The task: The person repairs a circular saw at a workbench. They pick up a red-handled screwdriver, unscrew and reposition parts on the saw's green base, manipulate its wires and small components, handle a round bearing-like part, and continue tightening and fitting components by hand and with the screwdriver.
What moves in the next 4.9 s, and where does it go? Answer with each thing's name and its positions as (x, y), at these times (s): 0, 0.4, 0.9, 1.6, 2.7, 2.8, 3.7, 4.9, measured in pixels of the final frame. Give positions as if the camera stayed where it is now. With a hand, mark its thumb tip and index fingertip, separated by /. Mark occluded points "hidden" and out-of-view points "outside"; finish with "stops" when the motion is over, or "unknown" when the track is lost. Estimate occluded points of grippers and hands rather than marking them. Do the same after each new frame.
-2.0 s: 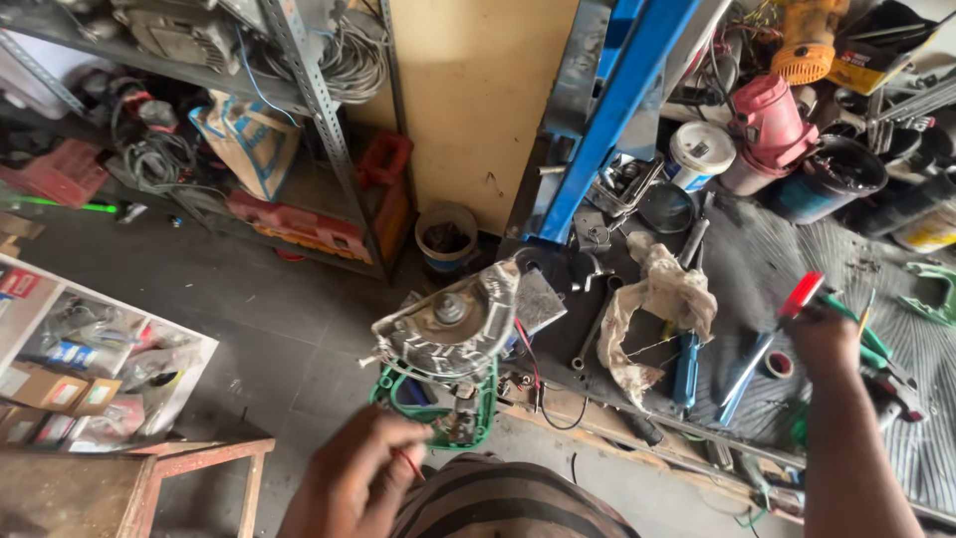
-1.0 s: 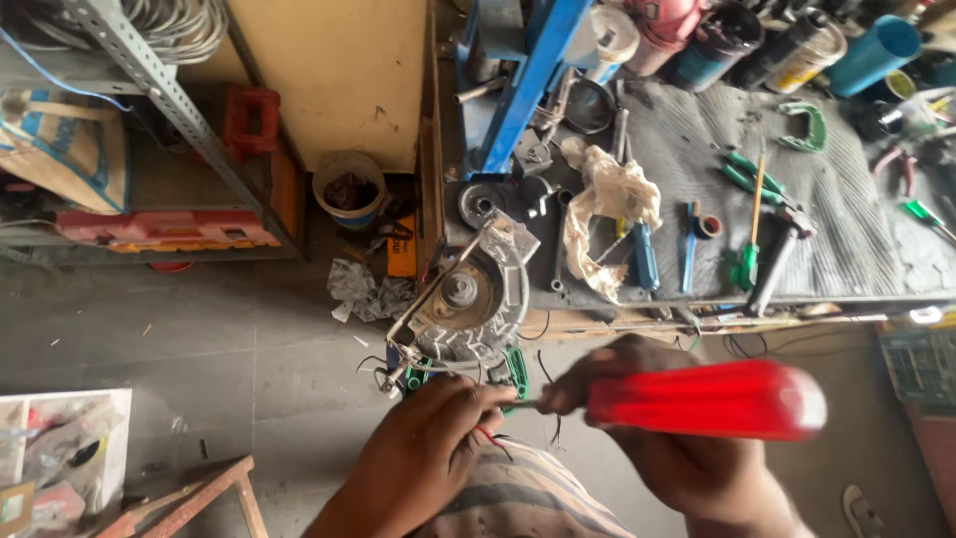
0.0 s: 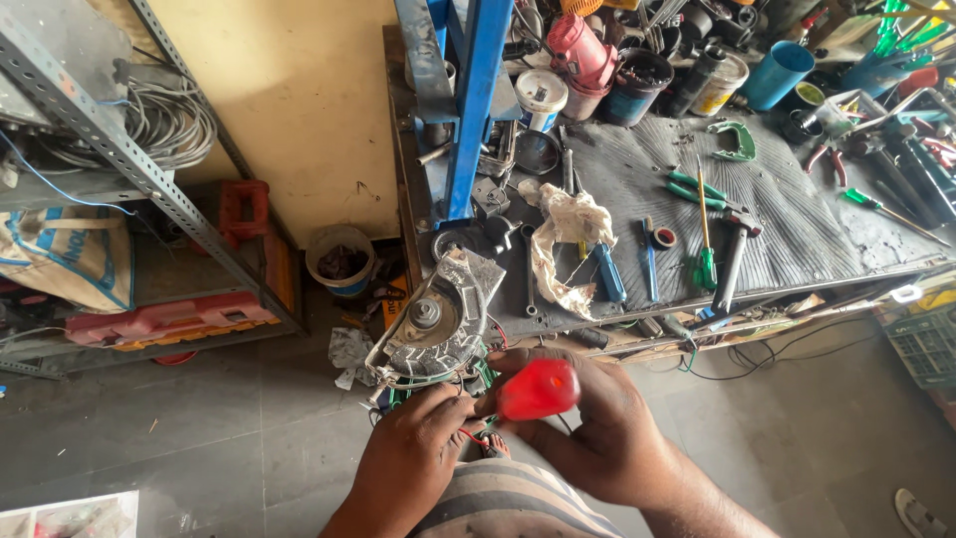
red-handled screwdriver: (520, 398) (524, 394) (518, 389) (526, 423) (636, 333) (670, 259) (636, 221) (636, 221)
short red wire: (474, 438) (473, 443) (470, 444) (466, 445) (465, 476) (464, 484) (467, 477) (487, 446)
left hand: (466, 431)/(468, 404) (451, 437)/(469, 404) (474, 428)/(489, 393) (473, 434)/(476, 409) (440, 457)/(468, 419) (441, 460)/(472, 422) (492, 455)/(484, 442) (494, 442)/(485, 448)
right hand: (503, 425)/(506, 374) (508, 415)/(509, 405) (510, 406)/(502, 391) (496, 461)/(492, 418) (597, 367)/(588, 349) (647, 306)/(636, 283) (515, 448)/(518, 428) (506, 431)/(511, 420)

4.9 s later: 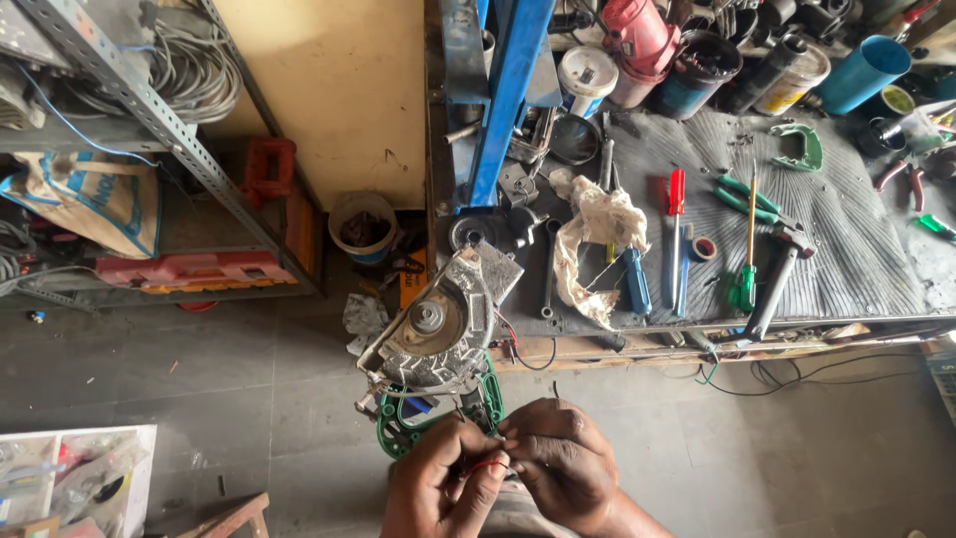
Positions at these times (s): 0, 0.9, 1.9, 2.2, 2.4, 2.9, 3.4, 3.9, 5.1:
short red wire: (485, 465) (516, 446) (510, 476) (508, 485) hidden hidden hidden hidden (487, 428)
left hand: (493, 460)/(484, 464) (504, 456)/(499, 447) (523, 443)/(524, 410) (487, 435)/(493, 377) (536, 461)/(560, 422) (541, 484)/(534, 459) (525, 462)/(524, 454) (497, 461)/(499, 444) (464, 437)/(466, 418)
right hand: (508, 453)/(514, 444) (525, 451)/(527, 439) (531, 463)/(527, 452) (554, 485)/(542, 495) (547, 484)/(534, 481) (537, 477)/(527, 478) (532, 461)/(518, 466) (520, 445)/(503, 442) (495, 426)/(507, 419)

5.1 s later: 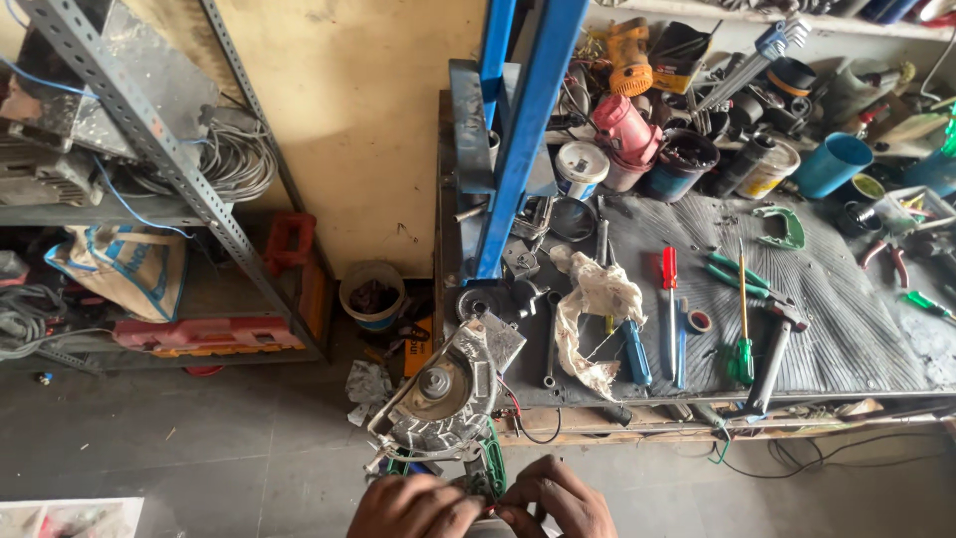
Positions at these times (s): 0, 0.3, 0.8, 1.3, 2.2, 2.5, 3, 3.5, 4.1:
short red wire: (490, 510) (487, 508) hidden hidden hidden hidden hidden (444, 502) outside
left hand: (467, 519)/(469, 497) (468, 522)/(463, 503) (468, 530)/(460, 510) (468, 532)/(462, 505) (453, 528)/(453, 515) (459, 525)/(457, 509) (449, 523)/(446, 503) (437, 518)/(432, 504) outside/(454, 535)
right hand: (499, 507)/(511, 499) (499, 505)/(510, 495) (489, 513)/(494, 494) (510, 510)/(508, 495) (497, 532)/(495, 512) (494, 528)/(492, 508) (503, 522)/(504, 499) (478, 528)/(468, 502) (477, 530)/(467, 499)

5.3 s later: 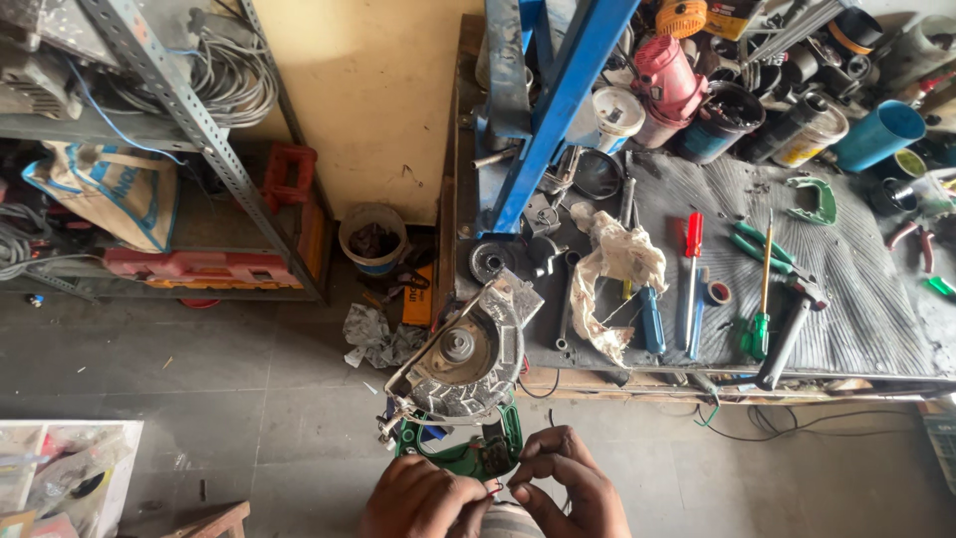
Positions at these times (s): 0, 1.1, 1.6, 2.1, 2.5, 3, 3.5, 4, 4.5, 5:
left hand: (484, 497)/(479, 485) (480, 493)/(477, 490) (473, 494)/(489, 465) (475, 496)/(476, 484) (471, 487)/(471, 472) (470, 494)/(472, 478) (453, 490)/(466, 465) (454, 483)/(456, 472) (459, 477)/(460, 455) (462, 476)/(457, 459)
right hand: (515, 495)/(521, 484) (512, 492)/(515, 478) (507, 486)/(513, 470) (503, 490)/(509, 466) (501, 476)/(508, 457) (501, 481)/(489, 466) (498, 478)/(494, 464) (509, 475)/(494, 456) (500, 474)/(497, 460) (518, 477)/(488, 463)

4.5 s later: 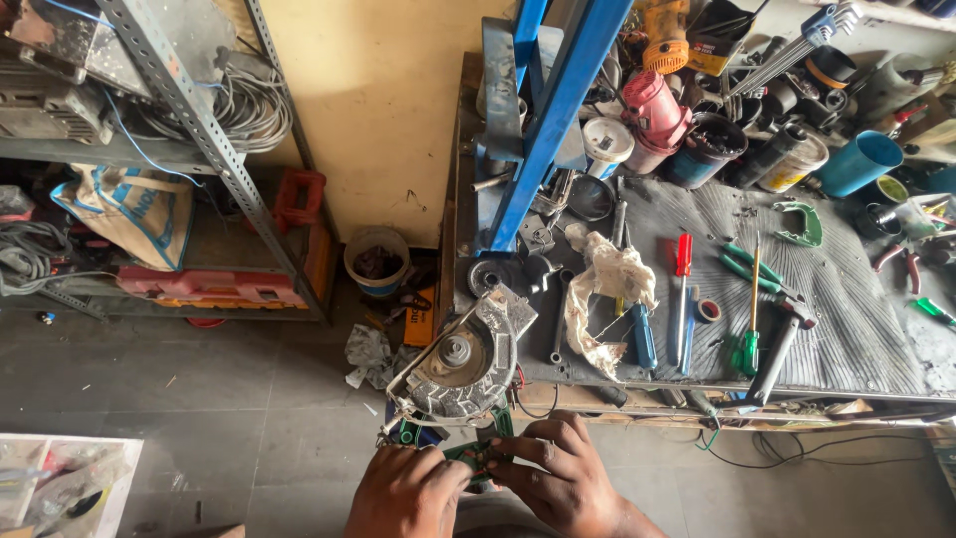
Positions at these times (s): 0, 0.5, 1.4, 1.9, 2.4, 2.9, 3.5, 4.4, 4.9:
red-handled screwdriver: (683, 288) (683, 288) (683, 288) (683, 288) (683, 288) (683, 288) (683, 288) (742, 276) (639, 416)
circular saw with green housing: (460, 378) (459, 379) (458, 376) (456, 377) (454, 383) (443, 392) (444, 395) (452, 380) (454, 373)
right hand: (497, 482)/(494, 467) (515, 486)/(486, 471) (494, 483)/(489, 459) (506, 480)/(502, 456) (718, 322)/(724, 316) (746, 311)/(721, 280) (648, 280)/(687, 286) (727, 285)/(715, 284) (580, 445)/(576, 430)

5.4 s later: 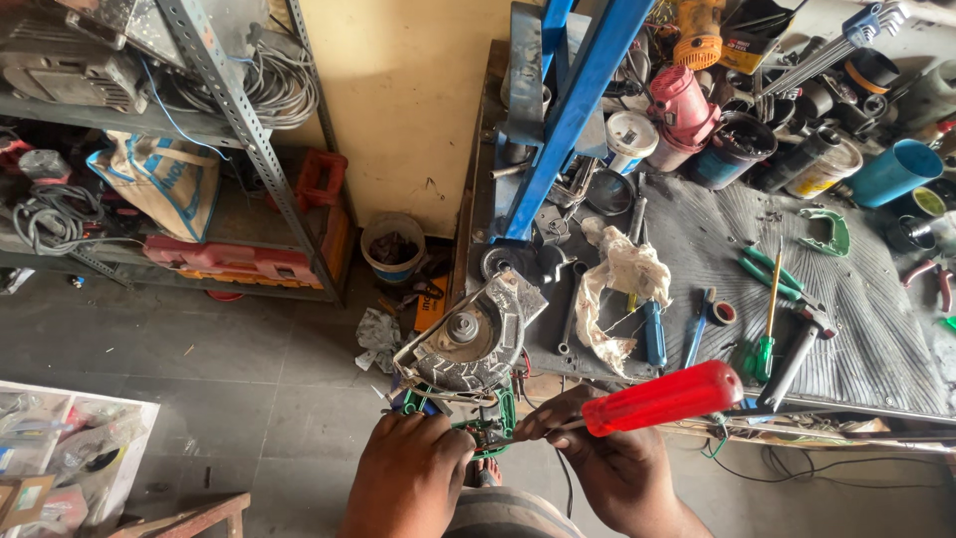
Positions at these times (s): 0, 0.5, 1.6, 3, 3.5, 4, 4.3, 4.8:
red-handled screwdriver: (603, 415) (593, 443) (555, 482) (555, 481) (568, 482) (557, 493) (563, 485) (554, 478)
right hand: (554, 441)/(551, 426) (552, 457)/(551, 448) (533, 487)/(513, 458) (513, 497)/(513, 462) (498, 498)/(527, 461) (533, 492)/(506, 471) (492, 496)/(519, 463) (524, 482)/(508, 465)

